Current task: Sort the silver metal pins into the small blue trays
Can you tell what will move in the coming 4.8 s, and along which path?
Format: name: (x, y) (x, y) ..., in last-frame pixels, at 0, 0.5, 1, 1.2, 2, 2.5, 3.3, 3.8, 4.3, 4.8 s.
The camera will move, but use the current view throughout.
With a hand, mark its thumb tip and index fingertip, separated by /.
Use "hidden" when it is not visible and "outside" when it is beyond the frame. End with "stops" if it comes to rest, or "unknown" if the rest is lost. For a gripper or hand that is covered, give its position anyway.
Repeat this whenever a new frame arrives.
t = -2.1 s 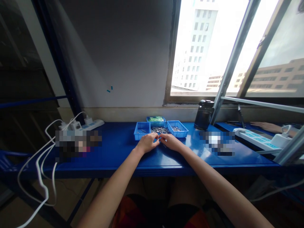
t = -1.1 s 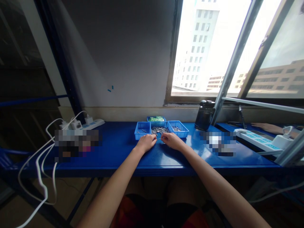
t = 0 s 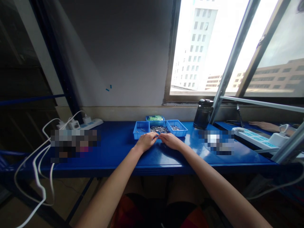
left hand: (157, 138)/(159, 136) (158, 139)/(158, 137) (157, 139)/(156, 139) (156, 139)/(155, 139) (158, 138)/(156, 138) (158, 141)/(159, 139) (158, 140)/(157, 139) (157, 140)/(156, 140) (156, 140)/(155, 140) (156, 137)/(154, 139)

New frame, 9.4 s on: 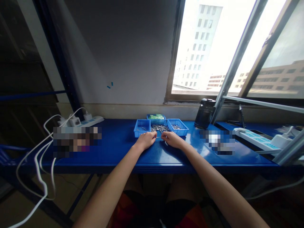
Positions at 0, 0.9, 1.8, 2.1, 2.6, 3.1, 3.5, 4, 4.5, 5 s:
small bunch of silver metal pins: (164, 137) (164, 137) (164, 136) (164, 137) (164, 136) (164, 136) (165, 136) (166, 136) (171, 128) (175, 129)
right hand: (162, 137)/(161, 139) (163, 138)/(162, 139) (163, 135)/(162, 138) (163, 135)/(162, 138) (162, 135)/(162, 138) (162, 136)/(161, 138) (162, 137)/(161, 136) (162, 137)/(160, 138) (169, 128)/(169, 123) (173, 129)/(175, 125)

